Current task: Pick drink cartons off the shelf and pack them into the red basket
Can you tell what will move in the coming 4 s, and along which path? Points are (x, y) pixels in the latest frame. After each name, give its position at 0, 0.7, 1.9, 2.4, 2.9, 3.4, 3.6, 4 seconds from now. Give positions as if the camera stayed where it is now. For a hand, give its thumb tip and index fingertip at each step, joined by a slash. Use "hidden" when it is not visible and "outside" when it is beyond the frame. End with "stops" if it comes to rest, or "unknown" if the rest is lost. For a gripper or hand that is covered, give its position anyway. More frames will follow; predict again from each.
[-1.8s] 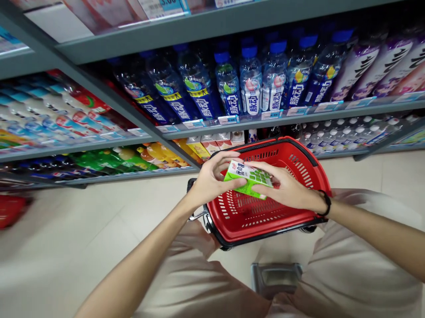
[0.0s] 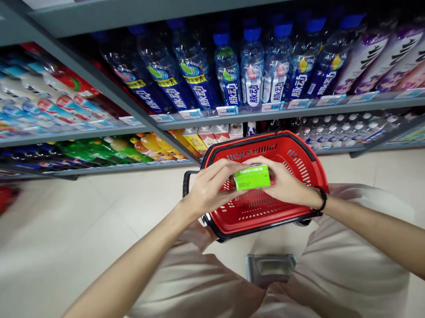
green and white drink carton: (252, 178) (251, 170) (250, 187) (246, 183) (250, 180) (249, 184) (258, 178) (260, 176)
left hand: (248, 190)/(250, 169) (241, 162)/(243, 160) (248, 180)/(249, 164) (244, 182)/(240, 164) (250, 200)/(252, 169) (251, 190)/(249, 165) (253, 177)/(254, 165) (257, 171)/(256, 166)
right hand: (257, 186)/(244, 169) (259, 161)/(246, 166) (248, 200)/(242, 175) (245, 204)/(243, 180) (252, 198)/(252, 175) (252, 198)/(248, 182) (264, 168)/(253, 176) (267, 165)/(254, 173)

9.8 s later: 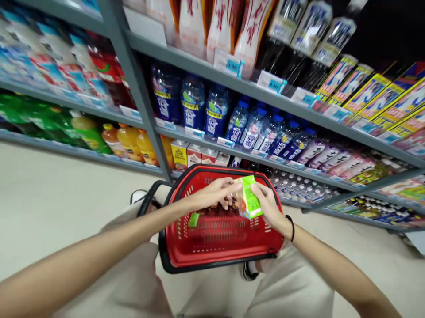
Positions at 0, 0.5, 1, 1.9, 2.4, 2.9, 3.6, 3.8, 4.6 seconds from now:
green and white drink carton: (249, 197) (235, 194) (237, 196) (242, 202) (242, 199) (243, 216) (240, 206) (244, 201) (236, 208)
left hand: (245, 184)/(237, 191) (237, 189)/(227, 187) (238, 195)/(228, 190) (239, 197)/(232, 194) (235, 197)/(237, 190) (237, 227)/(237, 211) (234, 207)/(237, 195) (235, 198)/(234, 195) (232, 211)/(231, 199)
right hand: (249, 186)/(243, 184) (232, 207)/(231, 194) (239, 201)/(232, 196) (245, 206)/(234, 194) (241, 218)/(240, 190) (253, 228)/(235, 214) (246, 205)/(233, 202) (245, 185)/(233, 197) (231, 218)/(235, 203)

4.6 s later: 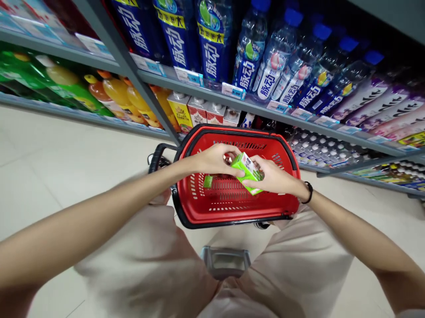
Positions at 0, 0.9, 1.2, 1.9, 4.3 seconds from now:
green and white drink carton: (248, 173) hidden hidden (213, 181) (213, 181)
left hand: (245, 177)/(243, 163) (220, 189)/(219, 184) (225, 192)/(224, 186) (204, 144)/(197, 148) (211, 163)/(209, 161)
right hand: (243, 184)/(247, 168) (260, 190)/(265, 187) (260, 190)/(264, 186) unknown

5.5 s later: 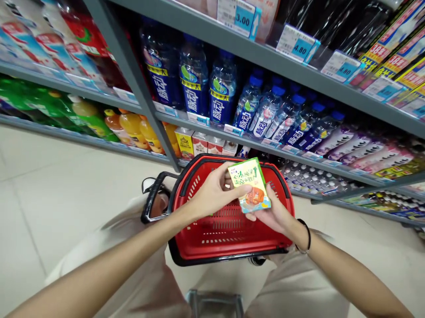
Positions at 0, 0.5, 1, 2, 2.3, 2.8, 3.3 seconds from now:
green and white drink carton: (250, 185) (256, 194) (257, 202) (252, 190) (253, 190) (250, 185) (249, 186)
left hand: (253, 191)/(244, 173) (248, 209)/(247, 189) (249, 215)/(248, 194) (250, 195)/(235, 190) (249, 198)/(237, 192) (245, 184)/(235, 187) (232, 170)/(238, 169)
right hand: (262, 184)/(246, 193) (268, 182)/(244, 193) (270, 187)/(244, 190) (255, 179)/(245, 196) (254, 181)/(248, 201) (259, 181)/(245, 183) (254, 189)/(246, 179)

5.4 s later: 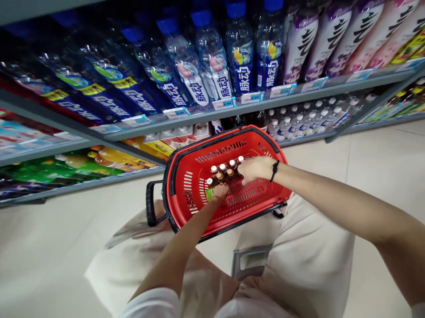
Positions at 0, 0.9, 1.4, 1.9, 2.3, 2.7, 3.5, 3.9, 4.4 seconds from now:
green and white drink carton: hidden hidden hidden hidden hidden hidden (190, 161) (188, 164) (183, 167)
left hand: (234, 192)/(231, 188) (193, 198)/(192, 198) unknown

